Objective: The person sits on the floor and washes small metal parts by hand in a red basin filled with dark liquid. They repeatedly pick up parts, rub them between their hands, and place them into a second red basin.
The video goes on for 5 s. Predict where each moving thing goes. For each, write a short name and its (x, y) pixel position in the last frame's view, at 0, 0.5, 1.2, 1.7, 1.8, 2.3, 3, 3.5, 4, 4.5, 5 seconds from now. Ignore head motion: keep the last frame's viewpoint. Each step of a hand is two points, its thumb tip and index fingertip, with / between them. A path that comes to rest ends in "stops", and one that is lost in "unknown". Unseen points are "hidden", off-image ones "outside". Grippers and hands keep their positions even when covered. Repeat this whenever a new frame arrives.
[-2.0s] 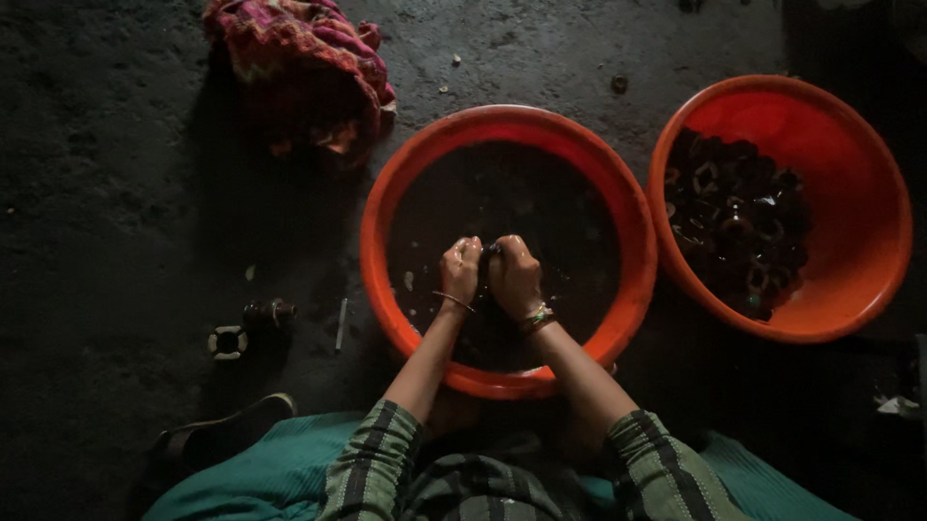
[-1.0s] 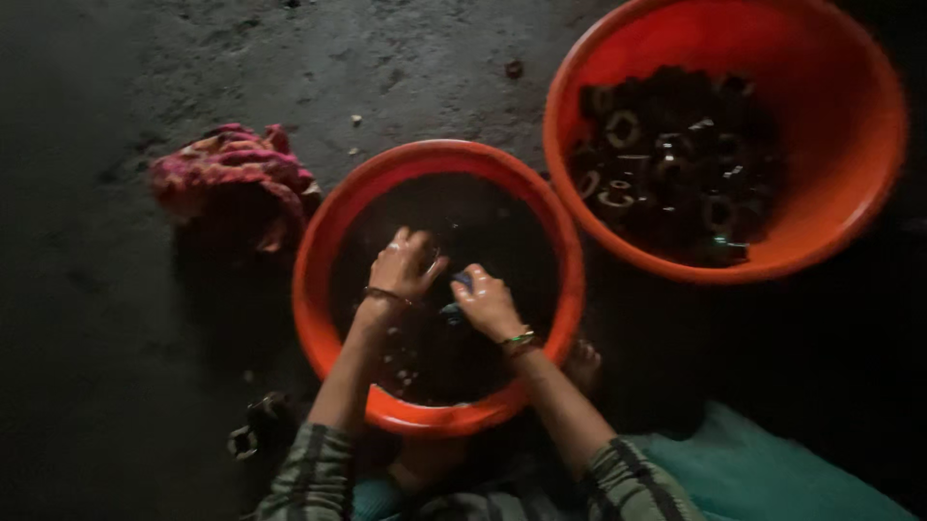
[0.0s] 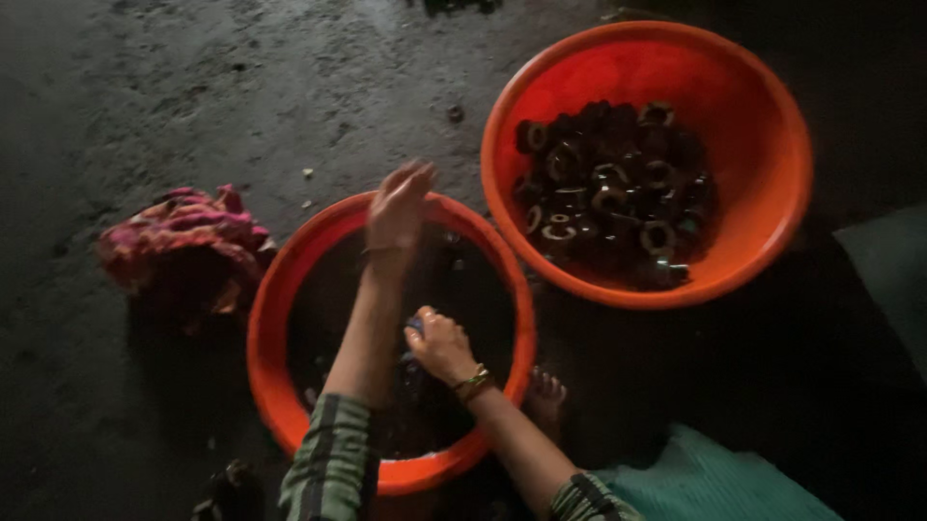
dark blue scrubbing rag: (414, 327) (414, 329) (410, 326) (411, 326) (411, 326) (412, 320) (393, 330) (368, 319) (410, 321) (440, 322) (366, 329)
metal bushing with four-grooved face: hidden hidden hidden hidden hidden hidden (360, 258) (370, 321) (379, 335) (338, 339) (350, 345)
left hand: (409, 194)/(412, 178) (386, 342)/(366, 327) (417, 388)/(413, 359) (419, 388)/(410, 374) (412, 390)/(401, 383) (390, 359)/(377, 348) (384, 248)/(374, 253) (382, 313)/(388, 311) (393, 349)/(390, 338) (369, 327)/(360, 322) (355, 324)/(375, 308)
right hand: (413, 330)/(423, 320) (407, 326)/(420, 317) (401, 329)/(415, 321) (401, 327)/(415, 318) (401, 327)/(413, 317) (402, 325)/(414, 312) (384, 334)/(396, 323) (366, 331)/(366, 317) (421, 300)/(410, 313) (433, 280)/(441, 265) (363, 348)/(365, 321)

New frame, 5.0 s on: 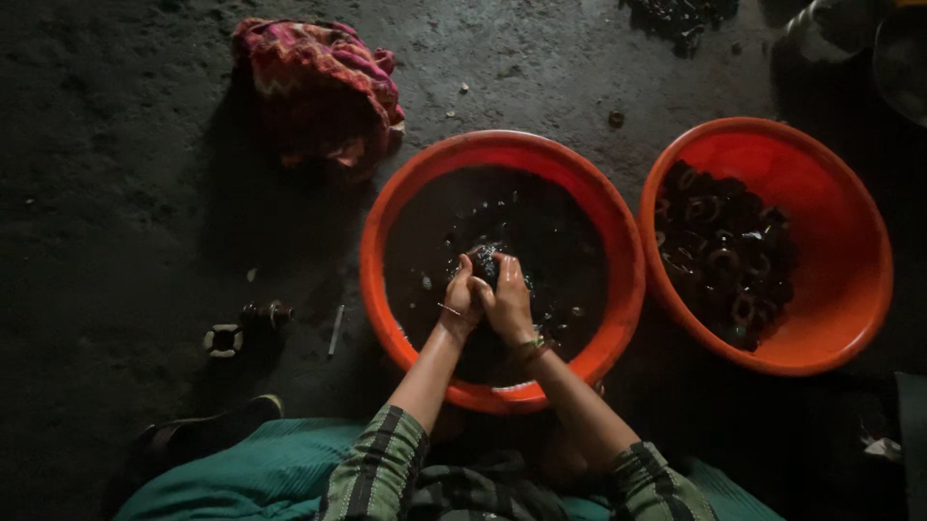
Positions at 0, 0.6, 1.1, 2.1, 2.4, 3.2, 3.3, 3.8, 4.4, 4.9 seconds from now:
dark blue scrubbing rag: (490, 263) (493, 277) (484, 279) (503, 285) (500, 278) (504, 278) (505, 284) (500, 283) (486, 276) (473, 270)
metal bushing with four-grooved face: (478, 269) (482, 280) (463, 276) (508, 261) (651, 253) (767, 269) stops
metal bushing with smooth ring end: hidden hidden hidden hidden hidden hidden hidden (448, 248) (449, 260) (450, 273)
left hand: (463, 254)/(487, 250) (473, 255)/(491, 267) (445, 252)/(474, 263) (514, 230)/(494, 257) (647, 235)/(648, 245) (483, 220)/(479, 211) (486, 238)/(478, 220) (456, 269)/(453, 254) (437, 259)/(464, 267) (434, 255)/(455, 260)
right hand: (477, 278)/(492, 256) (497, 297)/(491, 276) (499, 299)/(481, 290) (506, 296)/(510, 281) (502, 298)/(509, 280) (504, 294)/(512, 274) (504, 295)/(510, 277) (500, 293)/(507, 274) (454, 291)/(451, 275) (483, 265)/(484, 262)

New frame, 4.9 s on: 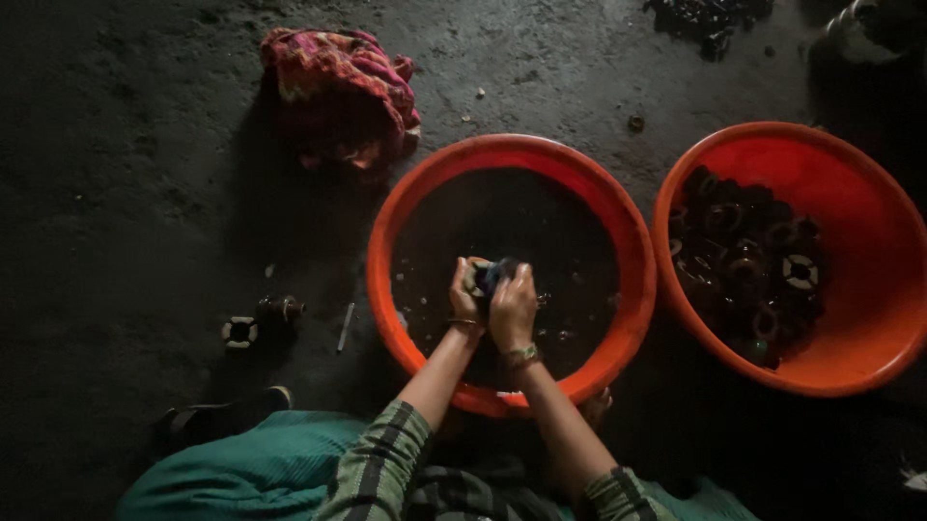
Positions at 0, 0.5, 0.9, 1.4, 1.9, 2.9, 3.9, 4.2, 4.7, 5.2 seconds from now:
dark blue scrubbing rag: (500, 275) (557, 254) hidden hidden hidden (556, 259) (524, 246) (531, 265) (524, 253) (536, 250)
metal bushing with smooth ring end: (477, 278) (488, 278) (481, 276) (491, 273) (509, 274) (494, 280) (512, 260) (523, 264) (516, 255) (531, 250)
left hand: (461, 259)/(482, 265) (470, 257)/(487, 264) (483, 262)/(490, 265) (483, 249)/(499, 258) (501, 254)/(516, 250) (481, 257)/(493, 256) (516, 270)/(519, 249) (521, 280)/(528, 252) (503, 260)/(516, 246) (524, 271)/(530, 252)
right hand: (509, 270)/(511, 268) (545, 249)/(571, 238) (514, 267)/(513, 247) (486, 293)/(498, 273) (503, 292)/(510, 276) (537, 262)/(550, 246) (530, 258)/(530, 247) (544, 247)/(532, 252) (523, 259)/(525, 249) (542, 243)/(533, 256)

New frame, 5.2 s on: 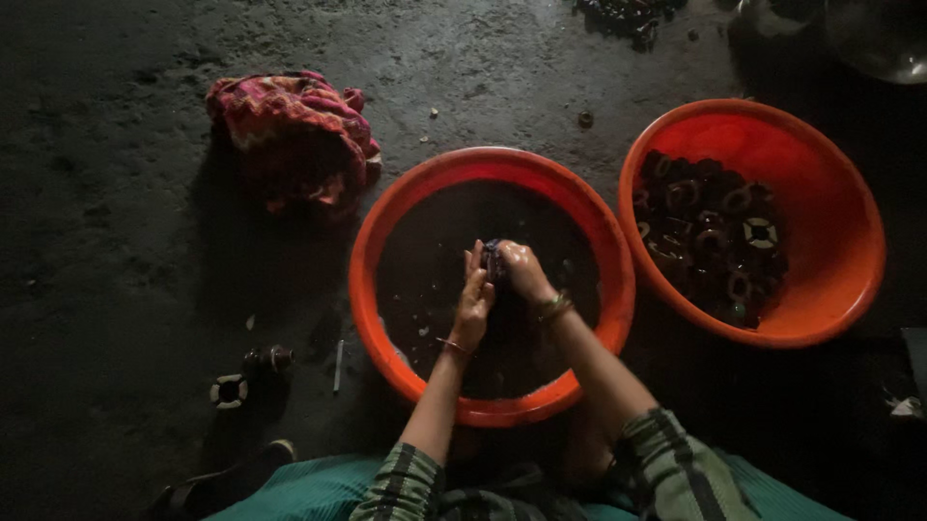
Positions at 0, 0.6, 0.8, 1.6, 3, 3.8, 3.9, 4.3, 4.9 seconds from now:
dark blue scrubbing rag: (494, 258) (497, 264) (511, 263) (518, 295) (505, 303) (509, 282) (509, 280) (504, 288) (512, 289)
metal bushing with smooth ring end: (487, 262) (482, 263) (470, 266) (627, 219) (680, 236) stops
small shiny metal piece: hidden hidden hidden hidden hidden (443, 288) (445, 288) (439, 288) (485, 294)
left hand: (485, 282)/(487, 263) (475, 277)/(479, 266) (441, 266)/(470, 257) (460, 274)/(465, 273) (441, 320)/(437, 315) (415, 272)/(443, 270) (410, 271)/(444, 271) (434, 278)/(438, 271) (465, 287)/(490, 272)
right hand: (498, 250)/(492, 264) (504, 254)/(506, 279) (515, 254)/(522, 273) (633, 217)/(622, 207) (512, 318)/(501, 296) (524, 292)/(519, 279) (522, 289)/(516, 281) (506, 301)/(500, 281) (504, 268)/(483, 267)

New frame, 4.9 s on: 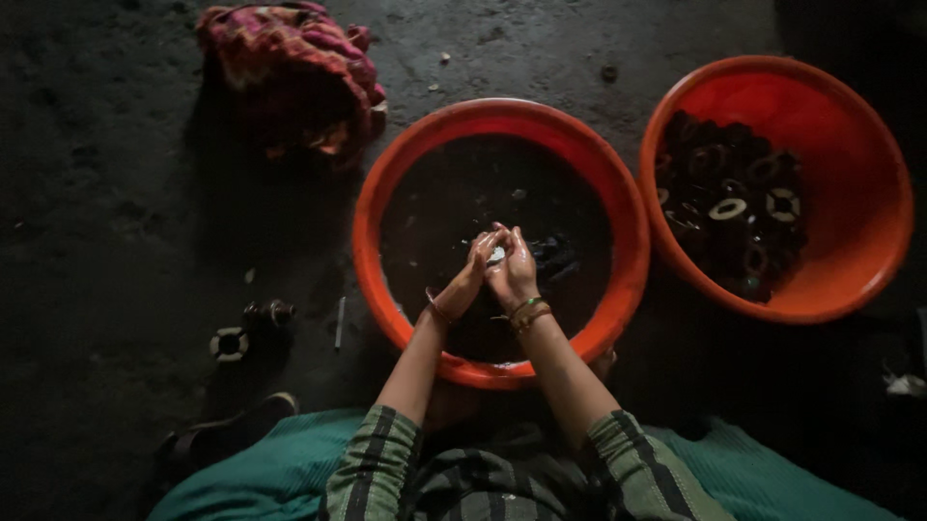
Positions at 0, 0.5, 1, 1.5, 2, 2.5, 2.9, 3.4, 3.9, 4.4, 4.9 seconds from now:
round brass fitting: hidden hidden hidden hidden hidden (462, 259) (466, 249) (519, 236) stops
left hand: (476, 247)/(502, 231) (448, 243)/(444, 238) (441, 300)/(429, 291) (430, 315)/(418, 310) (443, 329)/(433, 322) (449, 237)/(463, 241) (437, 222)/(460, 224) (503, 229)/(510, 223) (429, 312)/(414, 299) (419, 331)/(408, 317) (408, 340)/(398, 327)
right hand: (516, 228)/(495, 226) (511, 243)/(505, 231) (670, 259)/(659, 252) (788, 399)/(786, 398) (748, 416)/(746, 411) (711, 365)/(709, 350) (606, 244)/(585, 247) (519, 214)/(501, 223) (540, 204)/(500, 216) (538, 207)/(505, 225) (530, 205)/(509, 222)

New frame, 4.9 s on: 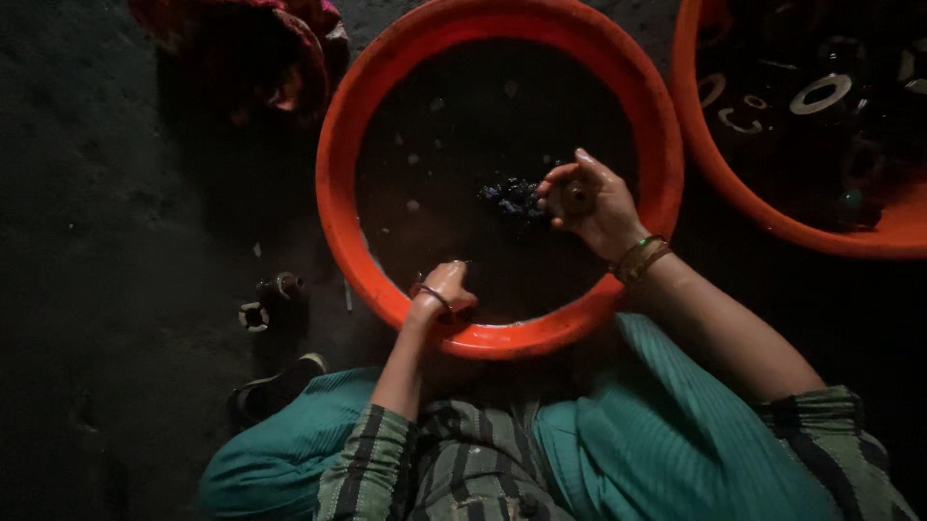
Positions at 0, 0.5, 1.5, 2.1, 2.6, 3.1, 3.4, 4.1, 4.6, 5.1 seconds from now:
round brass fitting: (575, 197) (577, 194) (493, 229) (520, 209) (525, 193) (514, 207) hidden hidden hidden hidden
round brass fitting: hidden (470, 272) (491, 248) (517, 218) hidden hidden hidden hidden hidden hidden
left hand: (472, 294)/(462, 280) (464, 256)/(460, 237) (464, 208)/(492, 181) (475, 194)/(515, 182) (464, 222)/(443, 202) (471, 205)/(491, 195) (462, 177)/(483, 170) (496, 187)/(492, 178) outside outside
right hand: (582, 151)/(554, 178) (580, 153)/(557, 176) (512, 175)/(494, 171) (526, 177)/(509, 191) (522, 166)/(518, 170) (516, 170)/(499, 183) (460, 190)/(459, 181) (548, 191)/(537, 166) outside outside

